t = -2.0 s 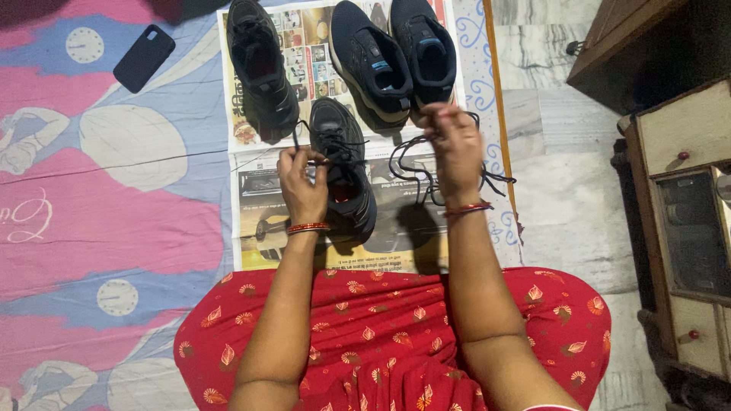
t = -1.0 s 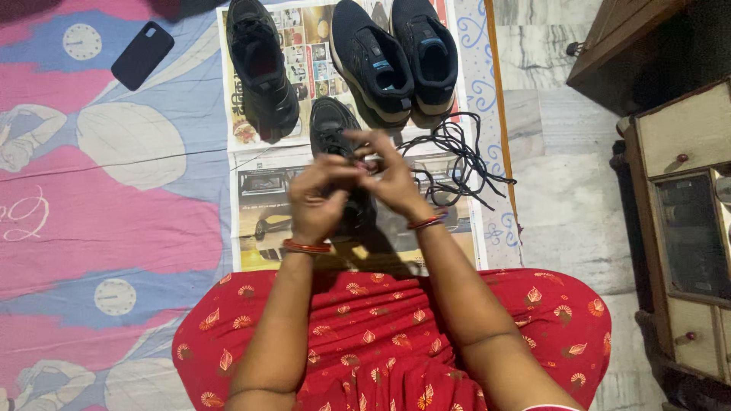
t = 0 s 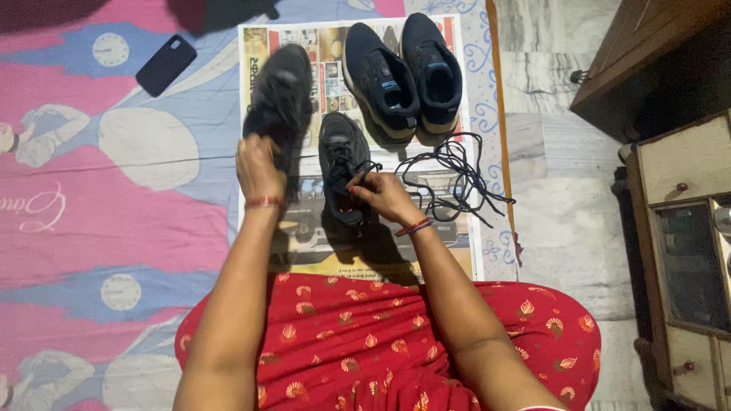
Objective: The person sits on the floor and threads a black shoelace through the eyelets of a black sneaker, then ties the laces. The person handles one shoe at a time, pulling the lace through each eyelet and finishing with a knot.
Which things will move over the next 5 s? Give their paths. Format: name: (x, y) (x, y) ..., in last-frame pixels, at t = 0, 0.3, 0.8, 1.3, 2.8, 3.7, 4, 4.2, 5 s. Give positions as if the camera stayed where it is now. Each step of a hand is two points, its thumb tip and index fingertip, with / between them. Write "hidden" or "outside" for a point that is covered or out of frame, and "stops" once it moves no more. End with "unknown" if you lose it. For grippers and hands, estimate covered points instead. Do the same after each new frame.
black sneaker: (278, 108) (280, 172) (289, 169) (266, 145) (293, 152) (276, 98) (286, 102) stops
left hand: (269, 166)/(275, 155) (282, 210)/(279, 201) (268, 164)/(276, 171) (260, 181)/(267, 171) (283, 179)/(272, 168) (256, 150)/(251, 146) (275, 158)/(263, 124) (304, 166)/(296, 149) (313, 157)/(326, 161)
right hand: (354, 189)/(351, 187) (355, 187)/(354, 188) (355, 188)/(356, 190) (355, 186)/(356, 187) (362, 181)/(359, 180) (359, 194)/(377, 174) (361, 194)/(376, 176) (368, 183)/(375, 173) (383, 169)/(385, 166)

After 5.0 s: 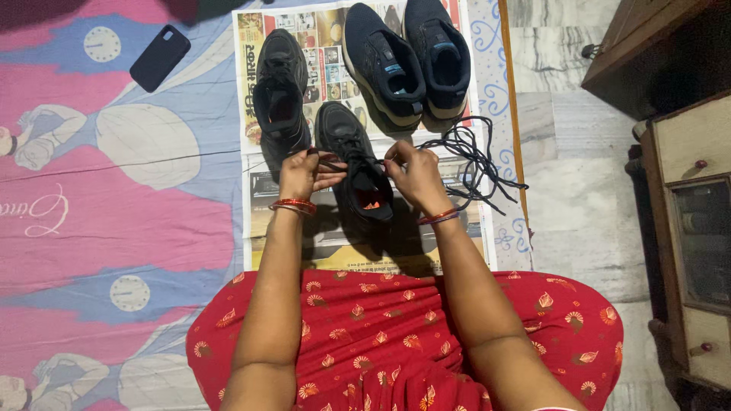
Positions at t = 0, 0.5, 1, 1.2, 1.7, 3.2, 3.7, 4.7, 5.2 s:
black sneaker: (355, 164) (355, 164) (346, 176) (351, 172) (347, 173) (345, 169) (350, 168) (353, 167) (355, 174)
black shoelace: (361, 159) (354, 161) (349, 163) (353, 157) (347, 165) (340, 163) (345, 163) (348, 159) (368, 163)
left hand: (317, 152)/(330, 156) (283, 134)/(299, 136) (340, 184)/(318, 175) (341, 168)/(337, 157) (279, 152)/(266, 143) (325, 182)/(327, 175) (334, 184)/(338, 174) (337, 186)/(335, 177) (329, 182)/(329, 175)
right hand: (390, 162)/(392, 158) (447, 159)/(447, 116) (384, 160)/(379, 150) (384, 159)/(383, 153) (372, 168)/(373, 162) (343, 185)/(344, 179) (348, 183)/(350, 178) (357, 184)/(356, 174) (464, 115)/(463, 112)

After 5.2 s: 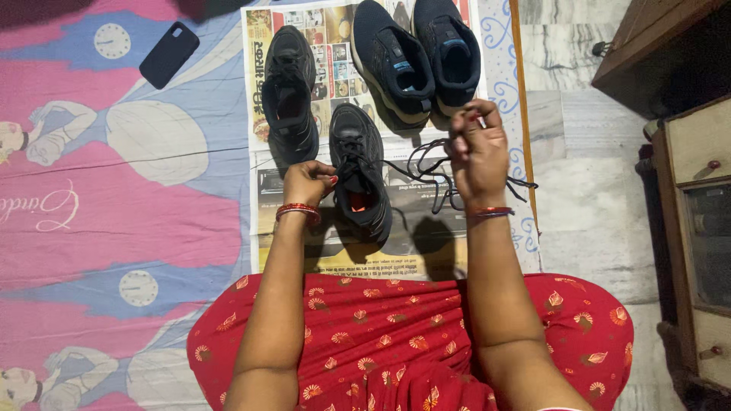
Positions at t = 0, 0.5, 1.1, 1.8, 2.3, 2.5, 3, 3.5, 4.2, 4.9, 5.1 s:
black shoelace: (372, 161) (373, 164) (357, 156) (358, 156) (360, 154) (362, 153) (364, 154) stops
right hand: (470, 113)/(469, 109) (448, 130)/(441, 118) (353, 180)/(356, 175) (350, 179)/(355, 175) (351, 178)/(356, 176) (358, 179)/(359, 176) (354, 179)/(359, 175) (356, 177)/(362, 173) (352, 179)/(360, 176) (354, 176)/(359, 178) (354, 175)/(357, 170)

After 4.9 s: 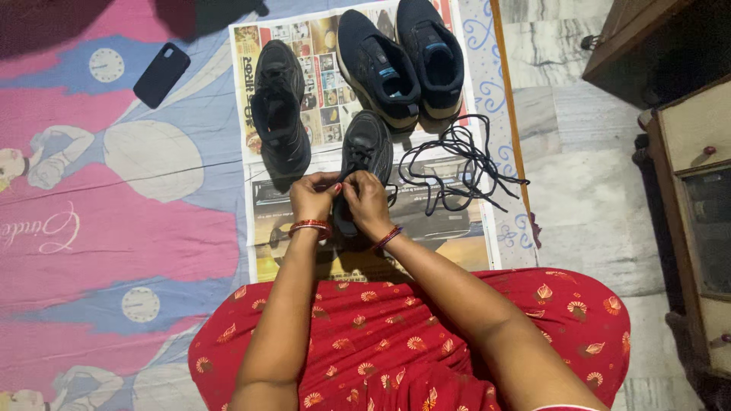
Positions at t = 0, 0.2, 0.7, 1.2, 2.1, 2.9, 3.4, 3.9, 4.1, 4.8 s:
black shoelace: (358, 163) (359, 159) (343, 176) (343, 177) (360, 157) stops
right hand: (346, 183)/(350, 184) (346, 182)/(348, 177) (342, 187)/(343, 166) (343, 187)/(345, 171) (343, 186)/(348, 175) (347, 181)/(348, 175) (344, 187)/(349, 183) stops

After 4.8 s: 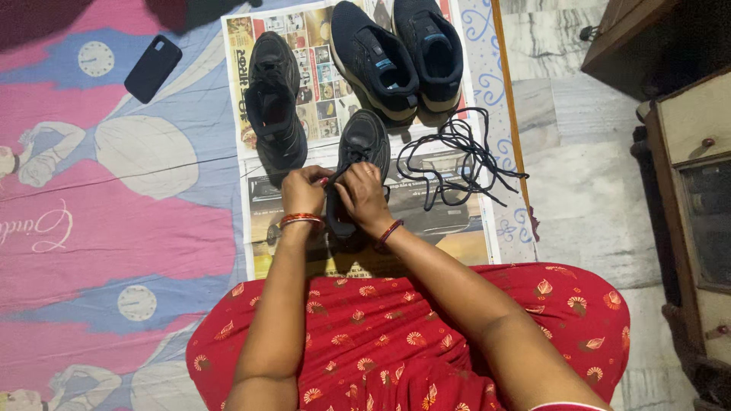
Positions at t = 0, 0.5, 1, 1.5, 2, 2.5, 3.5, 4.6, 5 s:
black sneaker: (358, 174) (359, 174) (358, 178) (360, 181) (354, 186) (356, 185) (354, 152) (343, 183) (343, 183)
black shoelace: (356, 158) (344, 171) (344, 171) (327, 180) (295, 181) (346, 174) (352, 154) (348, 176) (366, 169)
left hand: (323, 180)/(329, 173) (328, 176)/(328, 174) (332, 179)/(331, 176) (303, 152)/(302, 157) (159, 186)/(146, 183) (328, 188)/(329, 179) (339, 178)/(334, 150) (348, 162)/(346, 152) (355, 167)/(358, 142)
right hand: (336, 186)/(343, 181) (338, 190)/(342, 164) (354, 165)/(345, 166) (350, 182)/(350, 173) (364, 166)/(355, 155) (359, 186)/(360, 183) (367, 173)/(371, 153) (353, 193)/(349, 165) (404, 153)/(402, 150)

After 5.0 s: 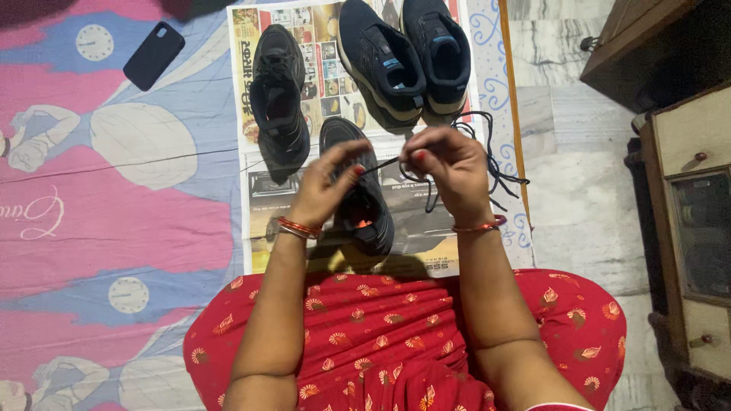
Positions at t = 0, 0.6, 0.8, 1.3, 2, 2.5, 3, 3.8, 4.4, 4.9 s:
black shoelace: (377, 167) (372, 164) (361, 164) (364, 175) (353, 168) (344, 163) (343, 161) (347, 163) (354, 169) (357, 172)
left hand: (366, 164)/(370, 139) (362, 178)/(372, 167) (333, 177)/(359, 154) (365, 180)/(365, 177) (361, 179)/(358, 174) (364, 179)/(361, 178) (361, 176)/(358, 176) (358, 178)/(354, 173) (363, 183)/(363, 182) (357, 179)/(348, 169)
right hand: (417, 153)/(415, 149) (390, 162)/(383, 150) (370, 171)/(372, 167) (370, 184)/(372, 174) (379, 179)/(375, 172) (378, 177)/(375, 171) (375, 180)/(371, 174) stops

